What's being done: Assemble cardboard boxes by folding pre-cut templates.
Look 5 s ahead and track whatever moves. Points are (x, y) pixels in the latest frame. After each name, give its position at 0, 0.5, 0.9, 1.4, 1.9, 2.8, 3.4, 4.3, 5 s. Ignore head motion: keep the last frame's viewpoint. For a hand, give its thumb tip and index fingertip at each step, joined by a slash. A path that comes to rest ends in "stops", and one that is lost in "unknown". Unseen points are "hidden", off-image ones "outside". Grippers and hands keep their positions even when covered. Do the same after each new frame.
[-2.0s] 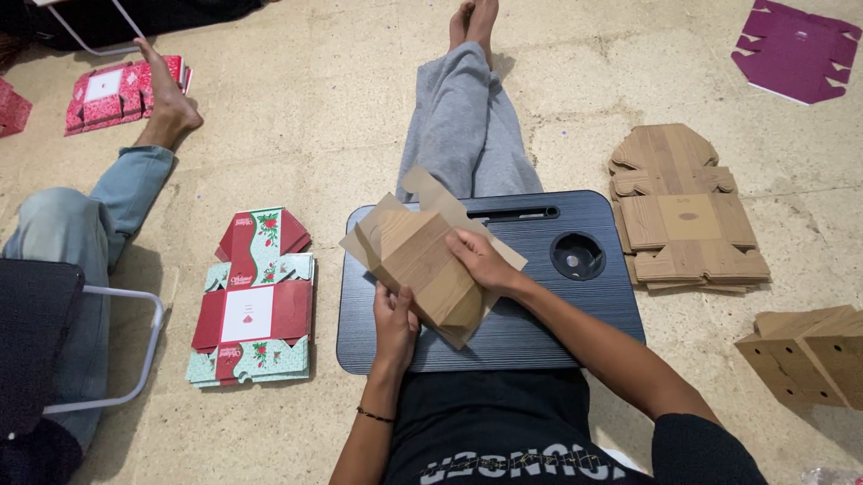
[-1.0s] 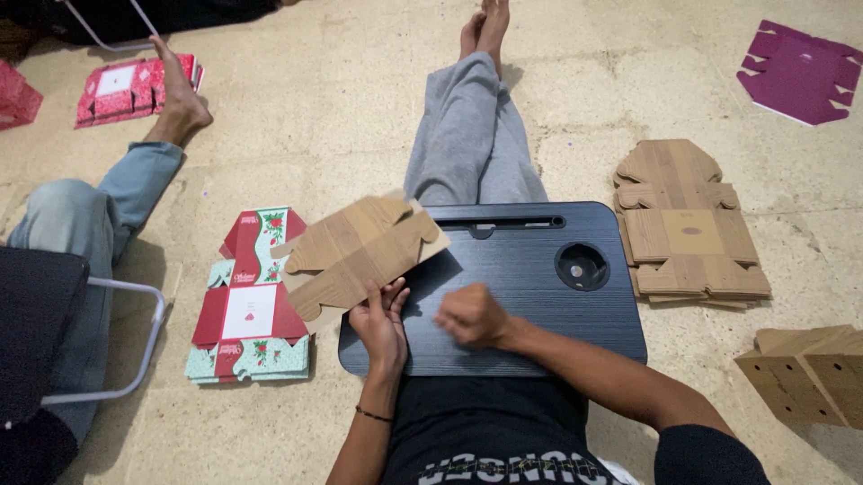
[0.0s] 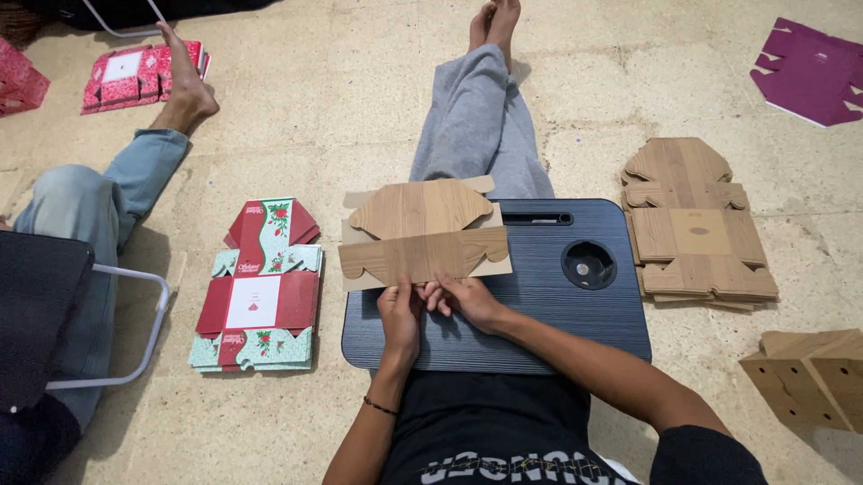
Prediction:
wood-patterned cardboard box template: (425, 237) (433, 237) (414, 242) (420, 242) (421, 238) (427, 232) (399, 230) (434, 254) (429, 264)
left hand: (403, 271)/(421, 289) (390, 275)/(408, 291) (407, 276)/(424, 298) (394, 274)/(409, 294) (385, 277)/(408, 291) (392, 276)/(412, 296) (357, 282)/(381, 292) (388, 277)/(411, 297) (398, 277)/(371, 263)
right hand: (437, 269)/(422, 294) (448, 263)/(422, 293) (440, 266)/(436, 290) (446, 263)/(437, 293) (445, 270)/(443, 297) (439, 276)/(428, 304) (442, 281)/(448, 285) (465, 242)/(476, 214) (450, 267)/(450, 265)

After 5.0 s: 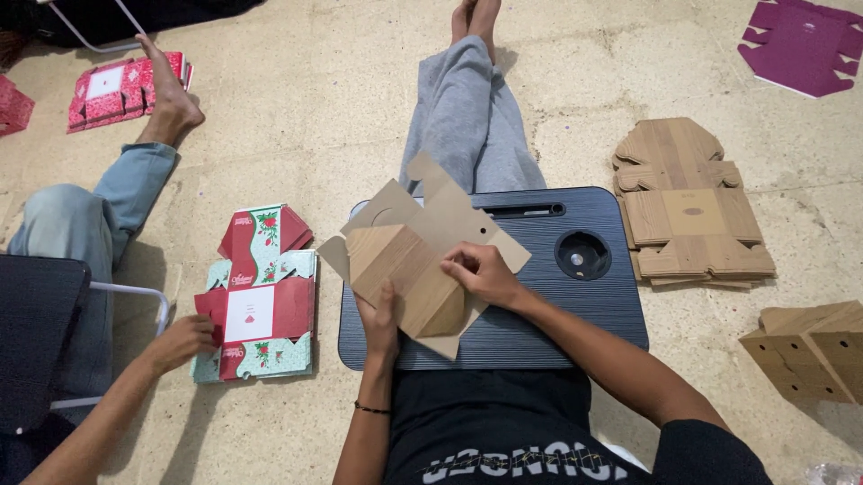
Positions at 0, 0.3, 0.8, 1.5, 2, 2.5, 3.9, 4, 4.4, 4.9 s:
wood-patterned cardboard box template: (421, 261) (417, 261) (419, 265) (422, 262) (428, 273) (422, 282) (421, 244) (422, 243) (414, 243) (408, 240)
left hand: (390, 277)/(363, 264) (385, 281)/(370, 268) (338, 288)/(331, 267) (393, 286)/(348, 257) (382, 281)/(380, 259) (373, 278)/(371, 263) (414, 285)/(431, 307) (410, 284)/(430, 309) (390, 286)/(423, 302) (391, 280)/(417, 290)
right hand: (442, 263)/(442, 261) (447, 270)/(445, 269) (461, 303)/(430, 270) (477, 240)/(496, 195) (493, 255)/(469, 233) (465, 262)/(464, 255) (431, 277)/(437, 311) (432, 274)/(432, 313) (439, 269)/(434, 307) (451, 255)/(445, 290)

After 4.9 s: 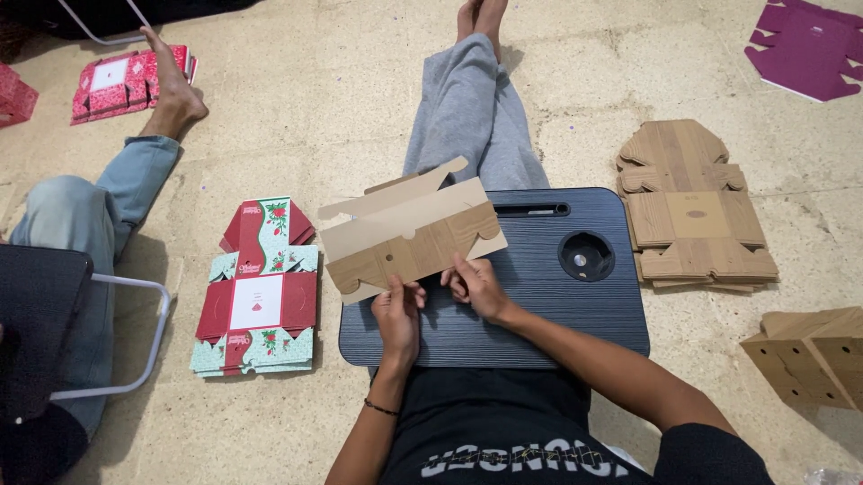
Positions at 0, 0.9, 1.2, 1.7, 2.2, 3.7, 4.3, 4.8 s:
wood-patterned cardboard box template: (411, 234) (406, 244) (407, 234) (443, 265) (442, 263) (433, 270) (438, 268) (440, 267)
left hand: (393, 274)/(420, 285) (419, 279)/(428, 289) (392, 279)/(413, 296) (516, 398)/(502, 389) (458, 276)/(456, 268) (478, 311)/(470, 279) (319, 295)/(327, 297) (341, 309)/(342, 321)
right hand: (454, 250)/(447, 286) (434, 272)/(436, 293) (458, 241)/(465, 250) (466, 247)/(478, 252) (520, 202)/(535, 214) (528, 223)/(511, 224) (637, 274)/(634, 282) (622, 289)/(619, 283)

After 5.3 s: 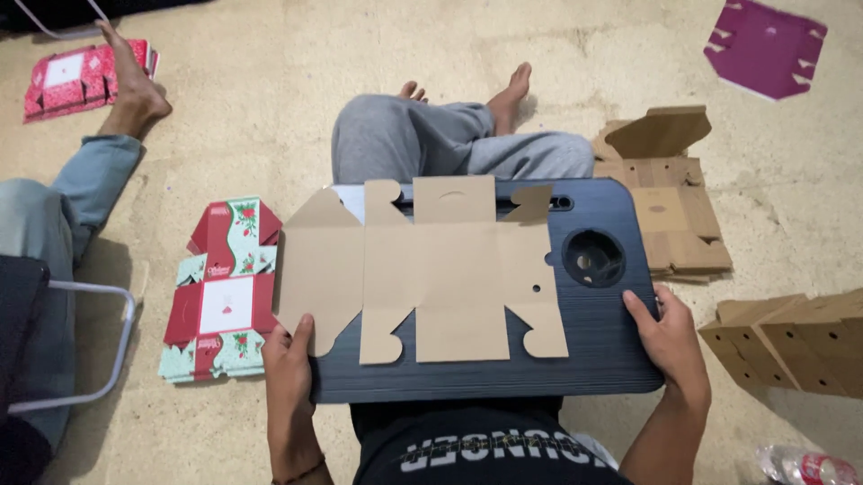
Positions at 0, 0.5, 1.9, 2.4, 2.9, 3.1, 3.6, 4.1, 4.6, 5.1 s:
wood-patterned cardboard box template: (423, 268) (414, 268) (427, 286) (428, 287) (430, 274) (430, 274) (396, 273) (390, 250) stops
left hand: (306, 320)/(310, 333) (298, 321)/(291, 347) (319, 322)/(323, 328) (323, 321)/(326, 330) (329, 304)/(329, 319) (321, 296)/(314, 312) (457, 180)/(452, 190) (468, 195)/(467, 192) (462, 197)/(459, 194) (459, 196)/(457, 198)
right hand: (626, 294)/(624, 296) (619, 292)/(615, 291) (588, 282)/(601, 292) (591, 279)/(600, 296) (590, 270)/(607, 292) (587, 258)/(618, 257) (482, 199)/(468, 196) (477, 189)/(472, 176) (470, 183)/(468, 182) (463, 191)/(473, 198)

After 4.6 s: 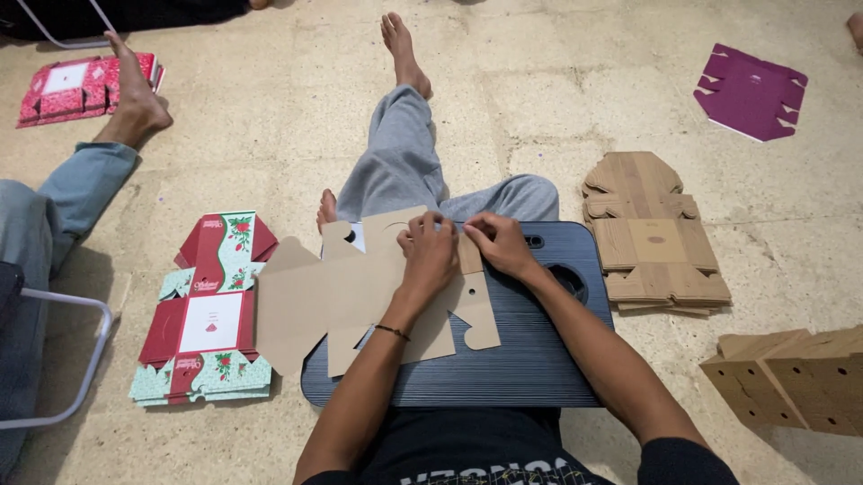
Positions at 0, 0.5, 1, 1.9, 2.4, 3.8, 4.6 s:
wood-patterned cardboard box template: (378, 290) (382, 294) (385, 295) (387, 296) (397, 296) (430, 292) (431, 291)
left hand: (455, 240)/(452, 237) (452, 239)/(449, 240) (451, 242)/(447, 244) (455, 241)/(451, 241) (449, 233)/(431, 217) (451, 243)/(449, 244) (438, 244)/(435, 245)
right hand: (463, 226)/(462, 225) (456, 234)/(466, 241) (467, 231)/(483, 246) (466, 231)/(478, 248) (475, 224)/(485, 243) (468, 237)/(486, 248) (471, 240)/(484, 251)

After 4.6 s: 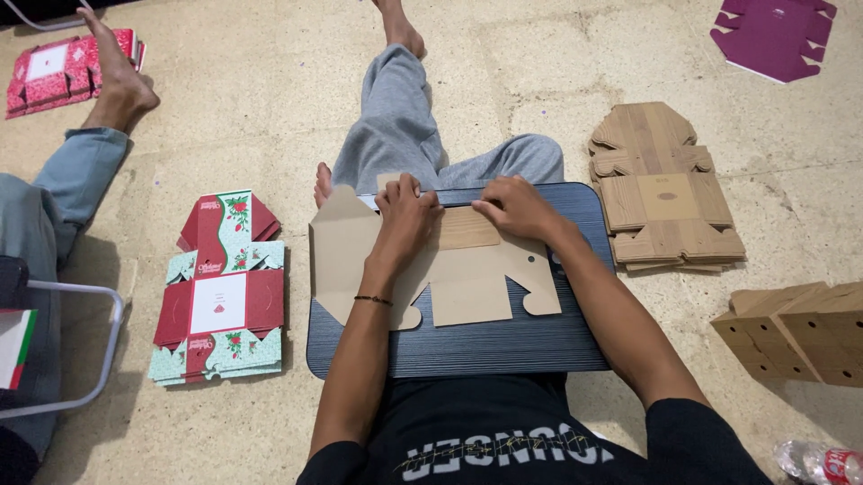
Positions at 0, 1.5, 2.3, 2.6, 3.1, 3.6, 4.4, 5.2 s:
wood-patterned cardboard box template: (433, 257) (438, 255) (441, 254) (459, 233) (468, 247) (461, 260) (495, 244) (493, 251)
left hand: (437, 209)/(434, 210) (447, 208)/(440, 211) (455, 209)/(444, 202) (427, 174)/(414, 166) (452, 206)/(447, 201) (458, 205)/(454, 207) (451, 201)/(443, 201) (455, 204)/(449, 205)
right hand: (471, 202)/(485, 213) (478, 201)/(492, 208) (468, 202)/(481, 213) (490, 182)/(504, 186) (487, 180)/(500, 187) (462, 200)/(478, 207) (470, 195)/(483, 203) (457, 199)/(473, 210)

